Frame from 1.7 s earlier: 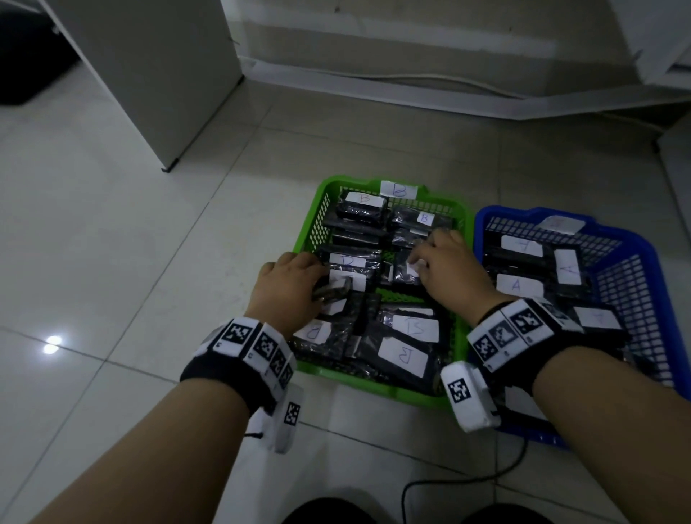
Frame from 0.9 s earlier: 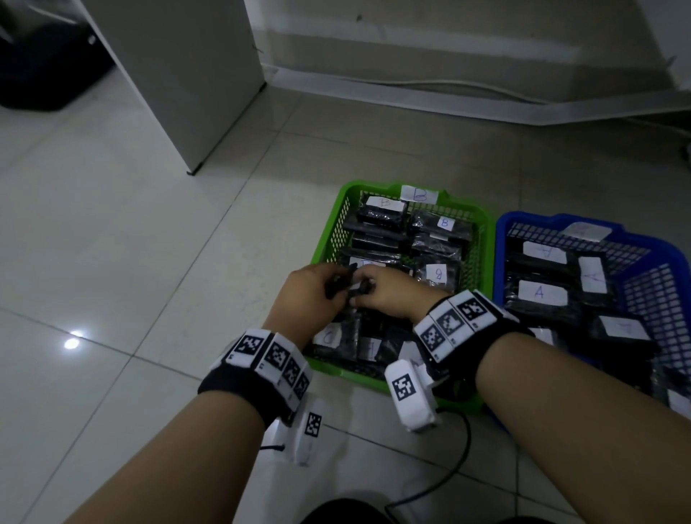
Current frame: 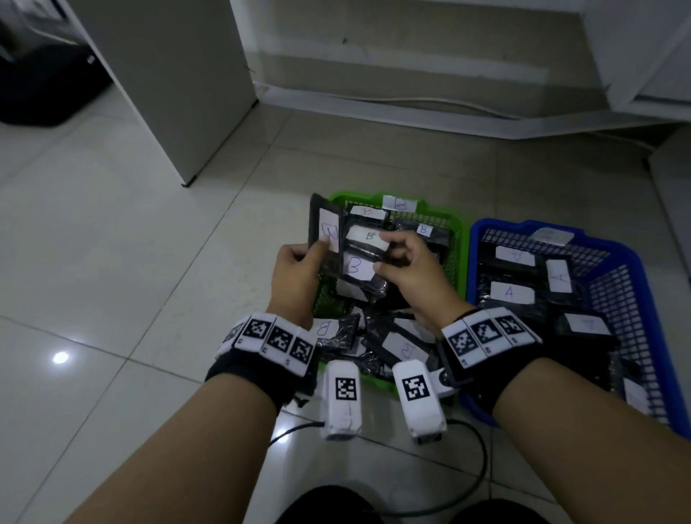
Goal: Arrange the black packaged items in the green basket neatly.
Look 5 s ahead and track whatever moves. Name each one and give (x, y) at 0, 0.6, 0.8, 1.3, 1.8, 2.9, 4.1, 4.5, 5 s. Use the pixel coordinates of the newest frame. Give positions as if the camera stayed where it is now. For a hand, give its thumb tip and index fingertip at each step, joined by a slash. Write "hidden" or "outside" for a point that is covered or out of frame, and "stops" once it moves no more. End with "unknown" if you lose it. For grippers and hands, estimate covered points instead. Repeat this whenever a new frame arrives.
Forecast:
long black packet with white label: (326, 230) (339, 251) (335, 249) (336, 254) hidden hidden (350, 285) (349, 275) (386, 276)
black packet with green B label: (368, 240) (393, 229) (370, 243) (357, 239) (393, 292) (436, 250) (404, 319) stops
left hand: (323, 239)/(316, 250) (352, 266)/(338, 267) (351, 269)/(326, 241) (339, 245)/(350, 225) (351, 302)/(359, 296) (406, 331)/(393, 302) (349, 291)/(335, 270) (344, 270)/(328, 245) (338, 320)/(355, 301)
right hand: (374, 266)/(381, 238) (395, 242)/(400, 216) (372, 257)/(373, 245) (359, 251)/(375, 235) (392, 319)/(398, 268) (426, 266)/(436, 246) (393, 300)/(387, 275) (351, 294)/(350, 268) (390, 296)/(393, 268)

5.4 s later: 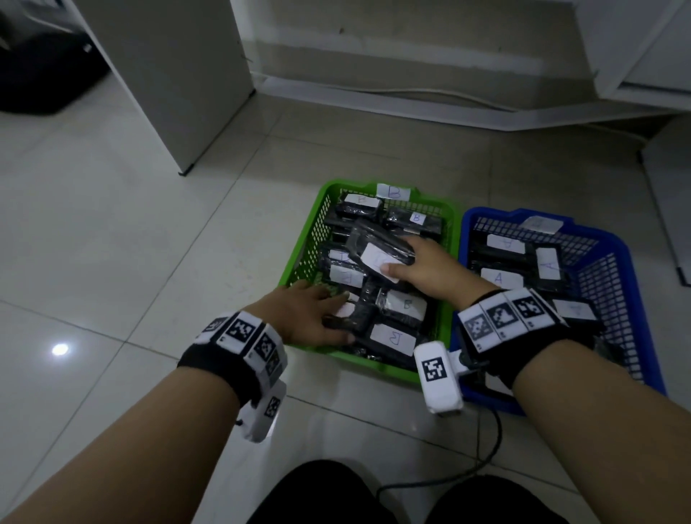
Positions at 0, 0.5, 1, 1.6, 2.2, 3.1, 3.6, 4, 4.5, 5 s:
long black packet with white label: (378, 254) (332, 266) (334, 281) (345, 285) (351, 284) (345, 293) (330, 287) stops
black packet with green B label: (402, 306) (402, 306) (402, 306) (388, 301) (384, 304) (390, 309) stops
left hand: (349, 334)/(346, 296) (317, 341)/(340, 305) (317, 300)/(326, 276) (346, 293)/(352, 260) (359, 293)/(363, 269) (337, 300)/(344, 275) (339, 330)/(351, 316) (329, 311)/(330, 282) (304, 303)/(314, 270) (344, 340)/(341, 315)
right hand: (378, 268)/(385, 250) (333, 272)/(340, 268) (332, 289)/(336, 268) (405, 312)/(397, 290) (381, 305)/(363, 284) (400, 310)/(394, 284) (385, 355)/(394, 325) (407, 291)/(410, 288) (425, 273)/(405, 254) (401, 338)/(401, 323)

